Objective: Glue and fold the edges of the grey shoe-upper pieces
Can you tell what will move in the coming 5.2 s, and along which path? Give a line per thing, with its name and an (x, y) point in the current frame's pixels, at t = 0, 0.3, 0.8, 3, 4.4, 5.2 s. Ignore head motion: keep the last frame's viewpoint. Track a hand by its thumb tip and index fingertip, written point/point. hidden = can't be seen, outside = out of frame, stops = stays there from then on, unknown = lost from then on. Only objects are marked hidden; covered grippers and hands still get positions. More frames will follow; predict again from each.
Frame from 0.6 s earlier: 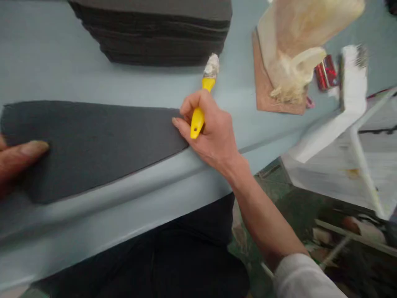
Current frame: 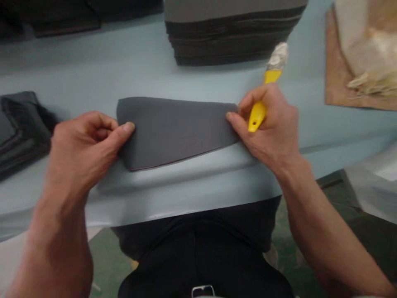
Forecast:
dark blue-grey shoe-upper piece: (176, 132) (179, 130) (179, 130) (165, 130) stops
left hand: (128, 128)/(118, 138) (133, 130)/(121, 139) (131, 130)/(121, 140) (115, 31)/(121, 58) outside outside

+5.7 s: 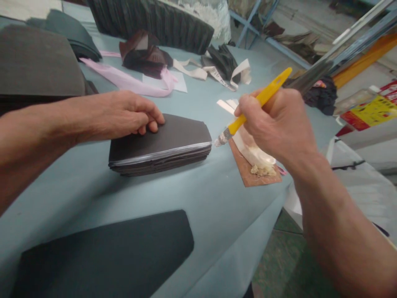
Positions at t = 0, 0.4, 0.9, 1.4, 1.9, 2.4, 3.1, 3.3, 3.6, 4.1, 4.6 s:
yellow-handled glue brush: (251, 108) (243, 110) (166, 104) (180, 118) (213, 115) (215, 116) (154, 139) (160, 134) (203, 113) (249, 121) (226, 87)
right hand: (239, 101)/(238, 120) (217, 106)/(226, 130) (128, 102)/(147, 133) (155, 101)/(163, 139) (186, 97)/(186, 133) (188, 113)/(196, 133) (115, 143)/(121, 154) (129, 137)/(138, 153) (176, 104)/(184, 125) (236, 112)/(225, 131) (227, 64)/(210, 93)

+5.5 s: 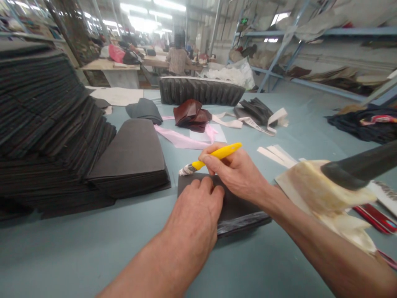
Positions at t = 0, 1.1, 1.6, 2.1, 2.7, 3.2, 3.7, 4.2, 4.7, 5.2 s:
yellow-handled glue brush: (210, 159) (261, 161) (290, 169) (299, 164) (240, 153) (245, 155) (239, 149) (229, 147) (211, 138) (203, 142)
left hand: (203, 209)/(217, 200) (212, 197)/(222, 193) (213, 196)/(219, 192) (211, 198)/(221, 191) (206, 201)/(219, 190) (207, 203)/(217, 191) (209, 203)/(219, 194) (206, 208)/(217, 198) (213, 206)/(219, 196) (215, 210)/(218, 210)
right hand: (195, 156)/(203, 167) (252, 159)/(252, 171) (279, 166)/(273, 176) (286, 162)/(284, 174) (220, 150)/(245, 166) (227, 151)/(254, 166) (220, 142)/(246, 161) (212, 144)/(237, 162) (192, 135)/(215, 153) (185, 137)/(204, 155)

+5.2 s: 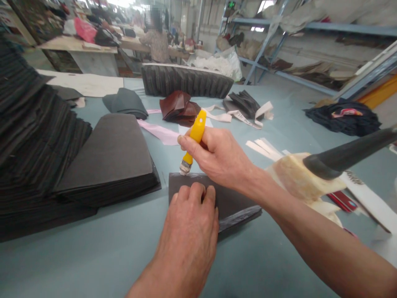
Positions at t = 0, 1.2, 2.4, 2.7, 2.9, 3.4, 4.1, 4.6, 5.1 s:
yellow-handled glue brush: (194, 142) (192, 145) (257, 149) (272, 153) (272, 154) (369, 186) outside outside hidden
grey shoe-upper piece: (215, 199) (215, 199) (215, 199) (215, 199) (215, 199) (215, 199) (215, 199) (216, 190) (235, 187)
left hand: (208, 209)/(211, 208) (214, 208)/(213, 208) (220, 205)/(216, 187) (220, 204)/(214, 189) (219, 204)/(213, 189) (228, 230)/(208, 185) (220, 230)/(209, 185) (208, 212)/(206, 197) (210, 218)/(216, 224)
right hand: (173, 137)/(196, 156) (172, 139)/(189, 159) (242, 142)/(242, 158) (259, 144)/(258, 162) (264, 145)/(263, 163) (355, 172)/(317, 183) (391, 269)/(364, 259) outside unknown

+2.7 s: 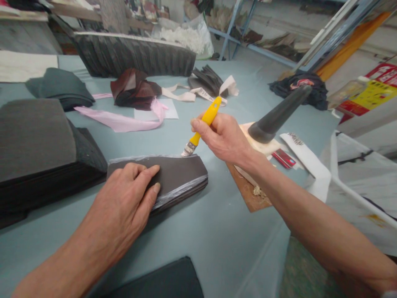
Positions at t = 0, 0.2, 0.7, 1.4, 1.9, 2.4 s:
yellow-handled glue brush: (203, 127) (203, 127) (261, 143) (287, 214) (303, 242) outside
grey shoe-upper piece: (160, 177) (160, 177) (160, 177) (160, 177) (159, 171) (135, 163)
left hand: (157, 183)/(162, 172) (156, 183)/(161, 171) (169, 205)/(159, 169) (157, 207)/(158, 168) (149, 194)/(152, 180) (105, 198)/(109, 202)
right hand: (182, 118)/(197, 138) (186, 118)/(201, 138) (244, 131)/(234, 148) (272, 204)/(258, 202) (278, 238)/(267, 238) outside

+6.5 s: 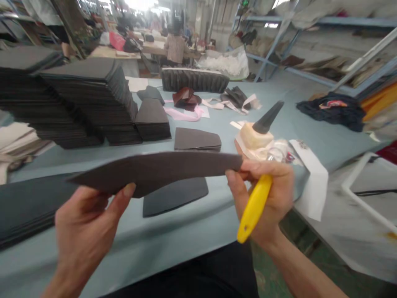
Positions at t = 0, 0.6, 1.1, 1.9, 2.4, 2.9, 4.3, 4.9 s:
yellow-handled glue brush: (262, 189) (218, 183) (218, 170) (216, 181) stops
grey shoe-upper piece: (164, 168) (165, 185) (173, 172) (177, 187) stops
right hand: (226, 176)/(246, 180) (200, 182)/(210, 181) (201, 169)/(211, 168) (202, 184)/(210, 180) stops

